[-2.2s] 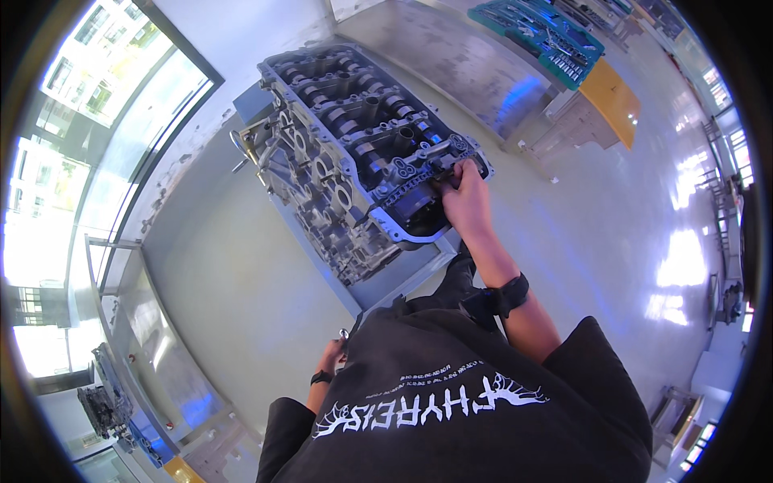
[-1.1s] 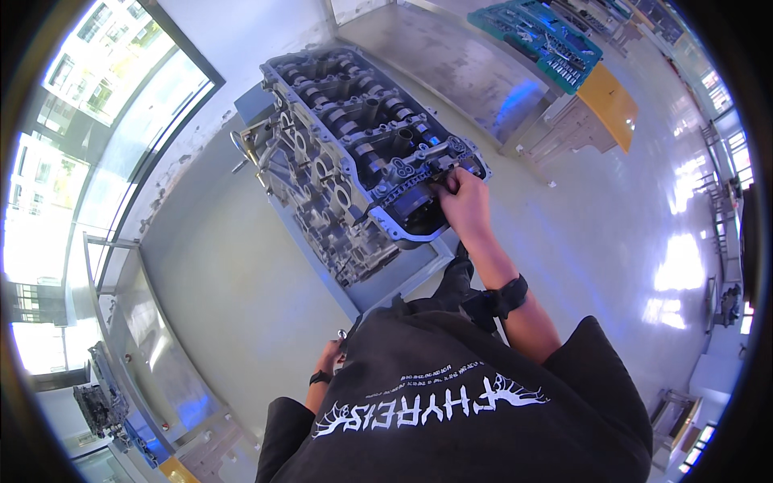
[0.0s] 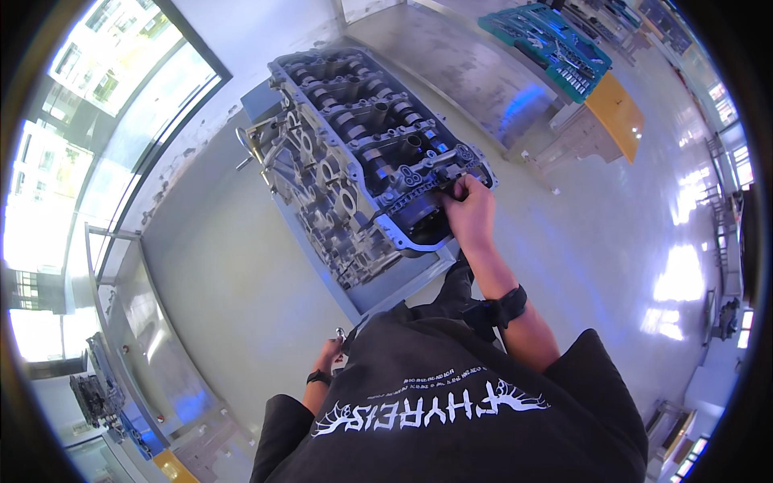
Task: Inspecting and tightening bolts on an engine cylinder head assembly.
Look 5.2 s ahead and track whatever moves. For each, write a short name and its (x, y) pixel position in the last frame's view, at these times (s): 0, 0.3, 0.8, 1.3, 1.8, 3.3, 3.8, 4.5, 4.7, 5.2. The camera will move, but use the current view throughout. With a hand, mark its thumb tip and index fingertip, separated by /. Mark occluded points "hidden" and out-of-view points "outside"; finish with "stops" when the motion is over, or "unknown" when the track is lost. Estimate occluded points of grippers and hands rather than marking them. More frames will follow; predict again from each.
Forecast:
chrome ratchet wrench: (339, 334) (343, 340) (347, 339) (342, 334) (340, 337) (447, 162) (438, 160) (432, 154) (430, 154) (442, 149)
left hand: (342, 328)/(345, 341) (343, 333)/(346, 346) (347, 334)/(350, 347) (343, 327)/(346, 340) (340, 332)/(343, 344) (438, 174)/(439, 174) (432, 174)/(434, 175) (429, 171)/(433, 169) (426, 169)/(429, 170) (434, 165)/(439, 165)
right hand: (445, 188)/(466, 195) (446, 190)/(461, 194) (446, 190)/(465, 189) (449, 189)/(463, 185) (452, 188)/(464, 184) (445, 190)/(458, 183) (444, 190)/(455, 182) (459, 187)/(468, 177) (460, 190)/(466, 178) (466, 180)/(472, 167)

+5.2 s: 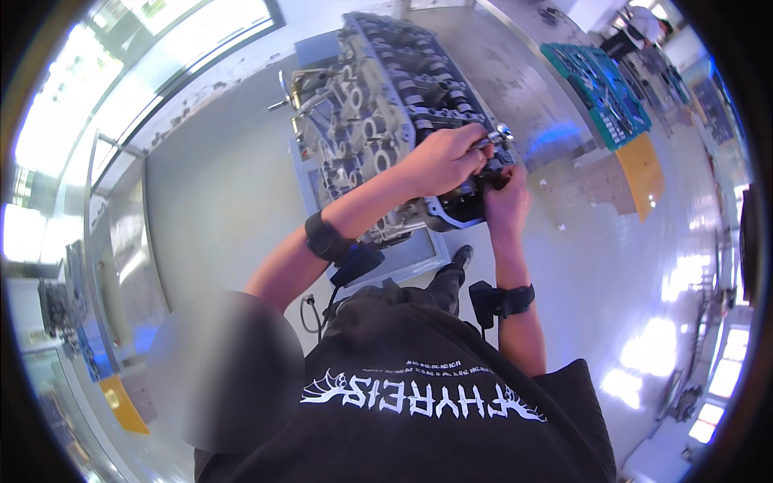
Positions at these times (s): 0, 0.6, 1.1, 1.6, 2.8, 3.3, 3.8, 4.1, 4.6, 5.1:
chrome ratchet wrench: (493, 138) (491, 115) (480, 113) (479, 111) (477, 116) (479, 116) (480, 118) (491, 118) (465, 123) (458, 122)
left hand: (481, 150)/(485, 151) (476, 131)/(482, 130) (468, 127)/(476, 131) (470, 129)/(478, 130) (466, 131)/(473, 135) (465, 131)/(471, 136) (465, 132)/(471, 137) (464, 137)/(471, 140) (454, 137)/(457, 138) (450, 134)/(456, 136)

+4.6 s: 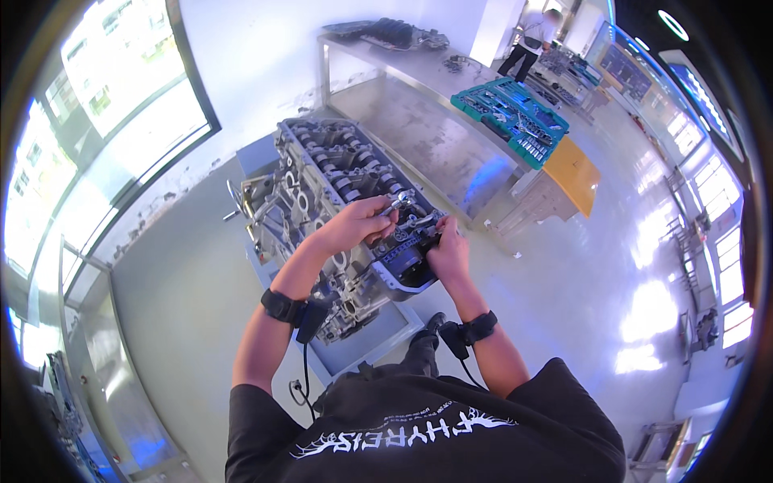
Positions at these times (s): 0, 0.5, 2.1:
chrome ratchet wrench: (394, 205) (388, 206) (359, 196)
left hand: (388, 220)/(391, 220) (384, 219)/(389, 219) (363, 210)/(361, 208)

